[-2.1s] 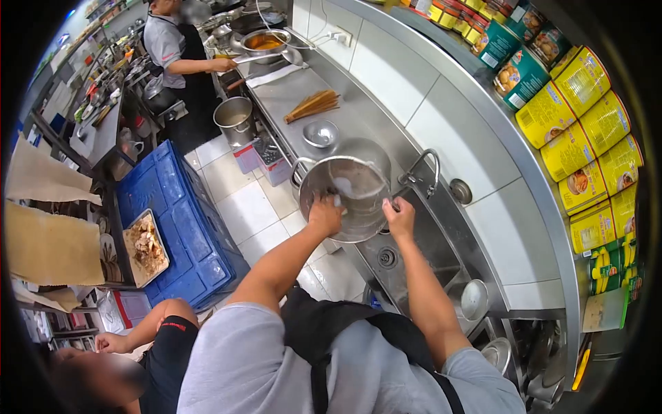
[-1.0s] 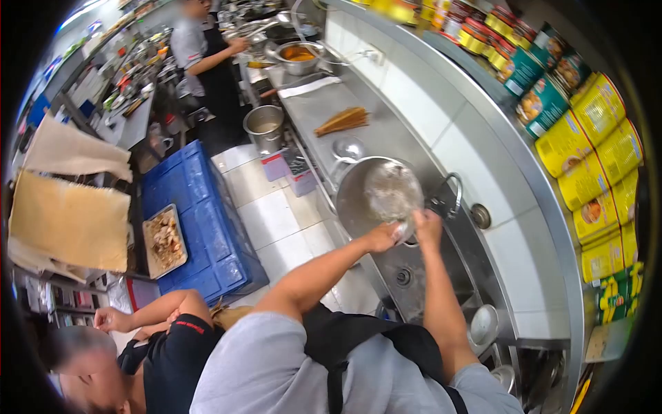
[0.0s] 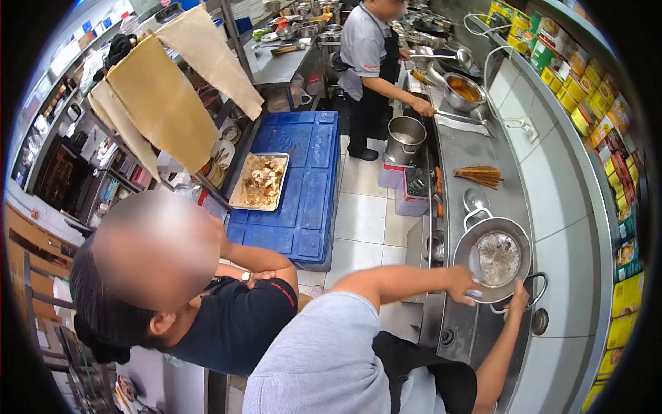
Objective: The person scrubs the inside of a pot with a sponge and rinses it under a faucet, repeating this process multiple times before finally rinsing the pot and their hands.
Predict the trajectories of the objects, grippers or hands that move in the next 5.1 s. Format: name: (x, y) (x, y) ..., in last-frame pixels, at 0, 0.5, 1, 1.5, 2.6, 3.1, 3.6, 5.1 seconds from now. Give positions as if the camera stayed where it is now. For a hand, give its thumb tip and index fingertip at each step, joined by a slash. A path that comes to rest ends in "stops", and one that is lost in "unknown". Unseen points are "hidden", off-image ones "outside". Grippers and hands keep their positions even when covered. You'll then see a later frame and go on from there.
large steel stockpot with two handles: (492, 259) (499, 257) (482, 256) (477, 262) (489, 261) (482, 267) (481, 264) (489, 251)
light blue sponge with scourer: (474, 290) (496, 289) (491, 287) hidden hidden hidden hidden hidden
left hand: (471, 301)/(481, 291) (491, 309)/(500, 295) (491, 292)/(491, 285) (494, 298)/(498, 285) (480, 302)/(479, 287) (465, 295)/(469, 279) (456, 284)/(455, 273) (473, 298)/(479, 289)
right hand: (520, 277)/(513, 282) (512, 292)/(527, 286) (511, 280)/(529, 266) (504, 282)/(525, 260) (505, 294)/(504, 297) (510, 292)/(512, 295) (507, 284)/(512, 292) (527, 284)/(520, 280)

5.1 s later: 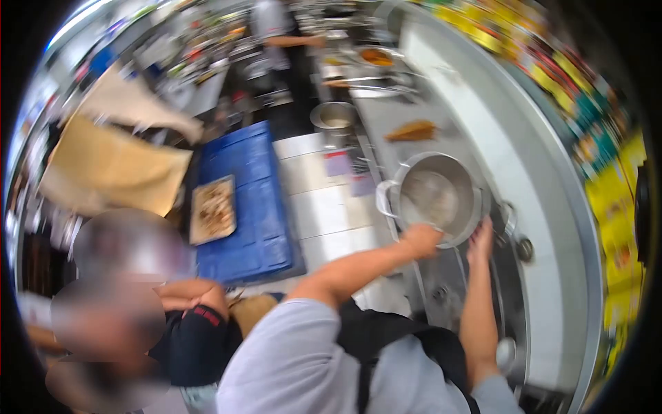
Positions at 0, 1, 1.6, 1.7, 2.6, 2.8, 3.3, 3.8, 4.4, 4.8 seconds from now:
large steel stockpot with two handles: (437, 200) (425, 183) (441, 215) (442, 220) (436, 235) (434, 236) (424, 237) (418, 242) (456, 286) (467, 295)
light blue sponge with scourer: hidden (455, 200) (463, 214) (465, 226) (456, 250) (456, 251) (443, 254) (440, 253) (456, 270) (436, 247)
left hand: (433, 251)/(437, 239) (465, 219)/(457, 196) (465, 230)/(466, 208) (464, 241)/(469, 218) (453, 264)/(460, 245) (452, 264)/(459, 245) (439, 268)/(448, 250) (434, 269)/(443, 249) (453, 285)/(466, 261) (439, 264)/(445, 247)
right hand: (488, 218)/(482, 216) (421, 219)/(410, 221) (454, 253)/(449, 253) (460, 258)/(456, 258) (462, 260)/(456, 264) (463, 258)/(457, 261) (459, 258)/(453, 260) (458, 260)/(458, 262) (490, 299)/(494, 293) (484, 296)/(507, 300)

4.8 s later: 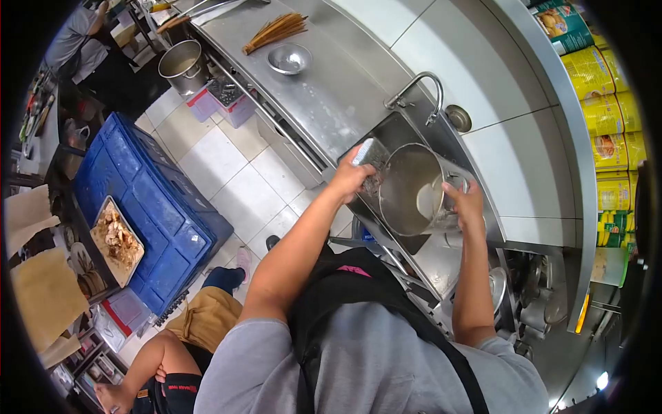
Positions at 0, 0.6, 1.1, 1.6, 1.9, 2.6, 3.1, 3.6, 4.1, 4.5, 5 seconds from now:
large steel stockpot with two handles: (421, 190) (419, 181) (413, 175) (367, 132) (341, 138) (330, 163) (332, 170) (335, 178) (331, 182) (329, 184) (328, 179)
light blue sponge with scourer: (364, 153) (334, 160) (323, 164) (353, 104) (334, 122) (315, 140) (333, 159) (325, 153) (325, 148) (327, 152) (339, 150)
left hand: (377, 172)/(374, 148) (344, 176)/(338, 153) (335, 182)/(328, 158) (353, 129)/(364, 80) (352, 129)/(355, 118) (312, 146)/(296, 133) (329, 168)/(335, 155) (322, 162)/(318, 157) (324, 157)/(321, 151) (329, 163)/(326, 156) (334, 151)/(332, 146)
right hand: (444, 188)/(466, 181) (406, 175)/(428, 165) (427, 171)/(457, 171) (442, 135)/(443, 155) (409, 131)/(390, 132) (388, 134)/(387, 135) (388, 147)/(392, 148) (393, 162)/(398, 160) (389, 170)/(392, 162) (388, 169)/(393, 163) (394, 158)/(384, 152)

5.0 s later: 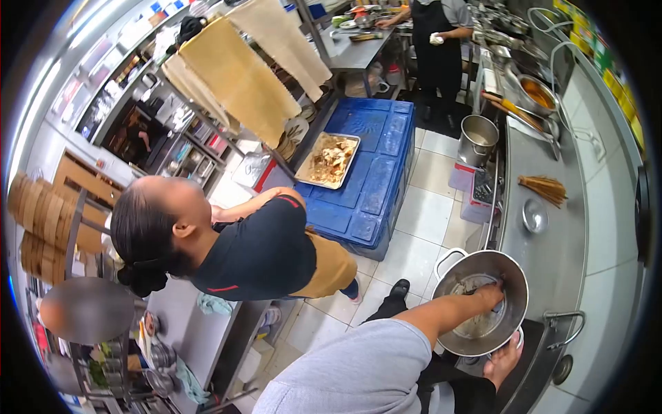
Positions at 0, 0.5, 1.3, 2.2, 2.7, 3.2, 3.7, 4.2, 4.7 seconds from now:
large steel stockpot with two handles: (480, 302) (490, 304) (486, 302) (487, 302) (492, 287) (496, 299) (496, 302) (496, 296) (501, 295)
light blue sponge with scourer: (498, 302) (488, 289) (488, 289) (489, 290) (489, 287) (494, 304) (487, 315) (496, 313) (492, 316)
left hand: (495, 299)/(497, 295) (508, 292)/(508, 293) (506, 287)/(508, 288) (508, 291)/(509, 292) (502, 306)/(505, 303) (491, 307)/(493, 302) (483, 315)/(496, 308) (485, 309)/(507, 301) (477, 316)/(501, 309)
right hand: (517, 335)/(517, 327) (528, 331)/(523, 327) (526, 322)/(518, 327) (528, 327)/(522, 327) (527, 300)/(536, 274) (521, 327)/(538, 305) (515, 335)/(535, 316) (513, 331)/(540, 315) (534, 307)/(542, 282)

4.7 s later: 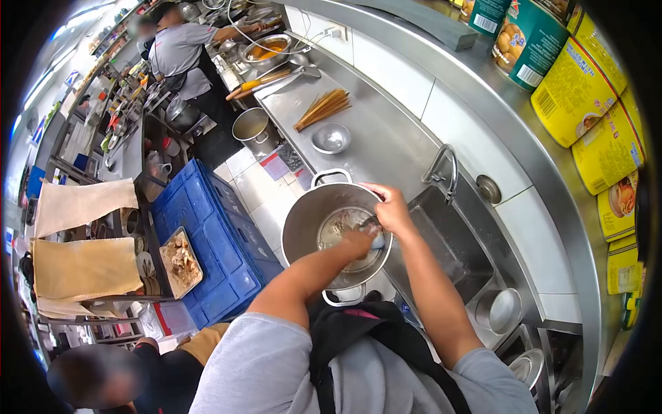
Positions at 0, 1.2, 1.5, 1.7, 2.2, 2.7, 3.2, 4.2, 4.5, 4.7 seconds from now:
light blue sponge with scourer: (375, 237) (359, 226) (341, 229) (341, 221) (342, 224) (342, 226) (342, 227) hidden hidden hidden
left hand: (364, 251)/(377, 225) (355, 249)/(366, 221) (364, 237)/(361, 213) (369, 229)/(364, 207) (369, 230)/(366, 210) (369, 234)/(366, 209) (369, 229)/(364, 210) unknown
right hand: (378, 207)/(361, 186) (380, 223)/(371, 195) (378, 223)/(370, 195) (376, 220)/(366, 192) (382, 223)/(375, 192) unknown

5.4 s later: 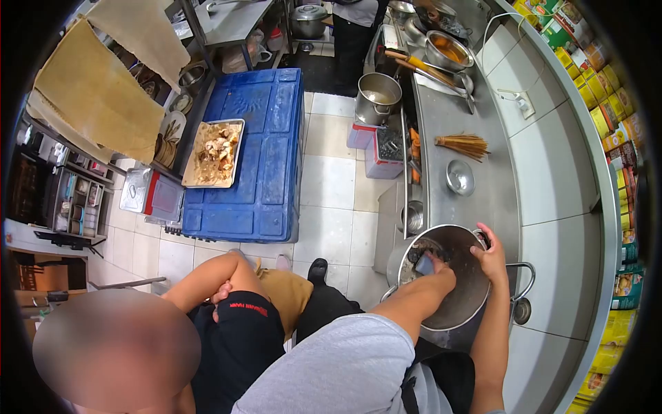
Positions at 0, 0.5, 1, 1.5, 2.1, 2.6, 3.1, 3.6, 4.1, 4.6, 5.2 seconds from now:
large steel stockpot with two handles: (444, 277) (443, 276) (439, 278) (446, 285) (449, 286) (450, 289) (450, 282) (450, 284) (444, 283) (433, 285) (428, 282)
light blue sponge with scourer: hidden hidden (431, 287) (429, 281) (432, 286) (432, 295) (435, 267) (426, 271) (427, 251) (429, 275) (428, 265)
right hand: (474, 252)/(479, 225) (475, 253)/(482, 228) (476, 262)/(488, 242) (482, 285)/(494, 266) (485, 286)/(497, 270) (484, 287)/(497, 270) (483, 283)/(497, 268) (484, 283)/(499, 268) (475, 286)/(496, 271) (470, 292)/(491, 275) (468, 297)/(486, 278)

